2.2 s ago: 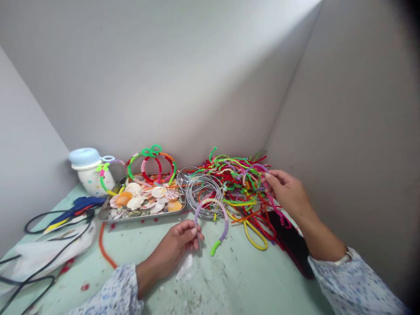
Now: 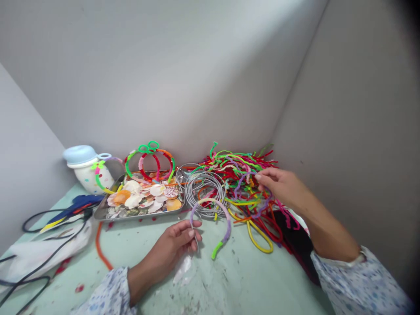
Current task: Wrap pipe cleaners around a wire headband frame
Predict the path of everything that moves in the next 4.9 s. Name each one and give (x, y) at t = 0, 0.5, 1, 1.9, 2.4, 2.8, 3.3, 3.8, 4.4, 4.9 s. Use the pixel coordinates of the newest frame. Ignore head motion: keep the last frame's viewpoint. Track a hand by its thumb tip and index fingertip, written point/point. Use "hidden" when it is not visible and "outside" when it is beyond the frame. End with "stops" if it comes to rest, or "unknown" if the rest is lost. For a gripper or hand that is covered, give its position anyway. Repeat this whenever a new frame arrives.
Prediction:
purple pipe cleaner: (253, 175) (288, 162) (285, 162) hidden hidden hidden hidden hidden hidden hidden
dark green pipe cleaner: (213, 149) (213, 149) (213, 149) (213, 149) (213, 149) (213, 149) (213, 149) (212, 148) (231, 128) (225, 139)
right hand: (258, 174)/(258, 182) (291, 166)/(290, 166) (290, 166)/(287, 165) (261, 175)/(256, 176) (258, 169)/(255, 166) (251, 164)/(248, 166) (252, 153)/(250, 157) (219, 153)/(219, 154) (242, 126)/(244, 130) (234, 140)/(232, 145)

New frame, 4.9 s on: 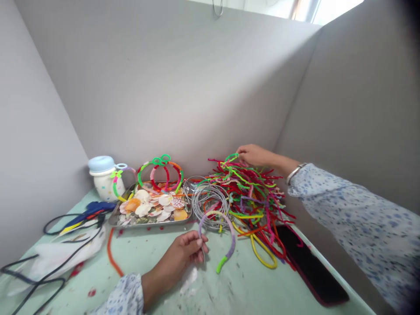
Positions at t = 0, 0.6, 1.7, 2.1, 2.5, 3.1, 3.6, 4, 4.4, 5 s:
lime green pipe cleaner: hidden (249, 177) (258, 189) (282, 200) (254, 199) (253, 234) (237, 232) (247, 232) (255, 229) (254, 229)
pile of colorful pipe cleaners: (248, 189) (248, 194) (255, 198) (255, 202) (255, 205) (253, 193) stops
left hand: (205, 240)/(207, 242) (203, 239)/(207, 237) (227, 181)/(227, 181) (217, 181)/(215, 170) (238, 190)/(241, 187) (234, 260)/(233, 271) (234, 273)/(237, 289) (240, 281)/(242, 298) (239, 281)/(242, 294) (242, 289)/(242, 299)
right hand: (239, 157)/(236, 161) (229, 169)/(229, 173) (239, 176)/(244, 180) (249, 179)/(241, 179) (248, 188)/(241, 187) (236, 206)/(233, 201) (232, 209)/(226, 208) (246, 196)/(242, 200) (252, 192)/(247, 199) (254, 191)/(249, 194)

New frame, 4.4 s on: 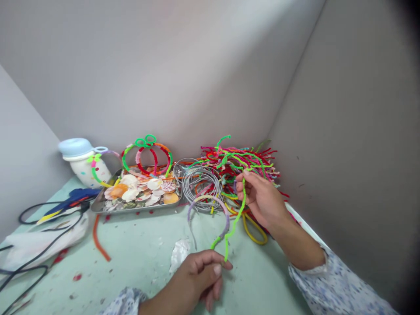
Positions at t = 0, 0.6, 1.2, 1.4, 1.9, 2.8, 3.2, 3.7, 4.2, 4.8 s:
lime green pipe cleaner: (240, 212) (240, 212) (237, 206) (239, 207) (307, 180) (353, 154) (303, 135) (303, 135) (303, 135) hidden
lime green pipe cleaner: hidden hidden hidden hidden hidden hidden (237, 150) (243, 159) (241, 137) (175, 200)
left hand: (226, 262)/(230, 271) (230, 269)/(230, 276) (229, 265)/(227, 269) (228, 264)/(225, 272) (233, 283)/(231, 275) (238, 199)/(243, 200) (231, 160)/(234, 161) (232, 149)/(235, 152) (194, 147)/(196, 154) (186, 209)/(189, 222)
right hand: (243, 171)/(238, 179) (246, 169)/(241, 174) (253, 171)/(250, 165) (259, 165)/(255, 167) (281, 138)/(272, 142) (244, 149)/(244, 155) (246, 146)/(244, 151) (233, 158)/(232, 156) (227, 153)/(228, 150) (225, 142)/(230, 130)

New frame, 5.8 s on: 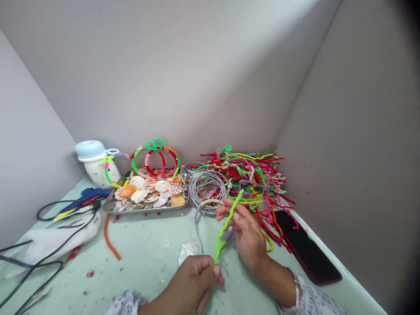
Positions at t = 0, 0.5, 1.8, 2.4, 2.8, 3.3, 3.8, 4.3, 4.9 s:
lime green pipe cleaner: (219, 245) (222, 245) (223, 273) (220, 267) (216, 263) (218, 260) (213, 262) (214, 259) (209, 263)
left hand: (226, 262)/(221, 283) (228, 268)/(222, 289) (205, 227)/(203, 234) (197, 217)/(195, 224) (193, 214)/(191, 219) (200, 220)/(202, 221) (198, 218)/(194, 228) (201, 219)/(202, 225) (203, 226)/(195, 238)
right hand: (235, 211)/(224, 202) (237, 205)/(227, 204) (203, 239)/(204, 255) (200, 236)/(202, 251) (200, 240)/(203, 254) (205, 234)/(205, 248) (200, 244)/(205, 256) (204, 235)/(207, 253) (200, 246)/(210, 260)

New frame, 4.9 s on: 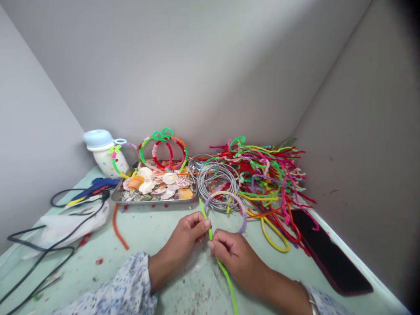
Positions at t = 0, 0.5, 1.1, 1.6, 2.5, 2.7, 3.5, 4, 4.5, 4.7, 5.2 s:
lime green pipe cleaner: (219, 261) (225, 261) (213, 250) (223, 266) (223, 262) (221, 264) (216, 263) (220, 259) (217, 261) (219, 256) (217, 260)
left hand: (213, 221)/(204, 234) (209, 217)/(214, 219) (214, 220)/(207, 232) (203, 212)/(213, 214) (202, 207)/(212, 211) (201, 208)/(208, 208) (198, 203)/(201, 203) (209, 215)/(212, 220) (209, 216)/(211, 221) stops
right hand: (209, 242)/(220, 257) (213, 237)/(217, 255) (214, 252)/(221, 265) (213, 244)/(217, 266) (215, 240)/(219, 259) (213, 240)/(215, 261) (207, 251)/(213, 263) (208, 244)/(216, 256) (207, 247)/(211, 257) (214, 233)/(202, 248) (209, 248)/(211, 259)

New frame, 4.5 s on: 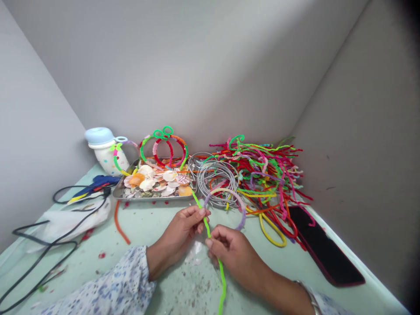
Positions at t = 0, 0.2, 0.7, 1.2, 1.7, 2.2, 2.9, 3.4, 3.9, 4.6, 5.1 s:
lime green pipe cleaner: (217, 254) (218, 249) (217, 253) (210, 230) (219, 248) (210, 228) (217, 248) (211, 227) (219, 246) (214, 227) (225, 249)
left hand: (208, 211)/(211, 216) (206, 207)/(209, 213) (207, 210)/(208, 215) (207, 207)/(209, 210) (210, 216)/(214, 221) (210, 215)/(214, 220) (209, 212)/(212, 217) (213, 215)/(214, 221) (209, 212)/(211, 218) (211, 213)/(213, 215) (214, 219)/(216, 216)
right hand: (207, 241)/(211, 250) (214, 228)/(202, 242) (209, 242)/(211, 253) (214, 237)/(217, 249) (211, 231)/(213, 245) (213, 235)/(216, 248) (209, 237)/(210, 247) (222, 241)/(217, 248) (213, 229)/(208, 240) (218, 232)/(220, 240) (212, 228)/(218, 240)

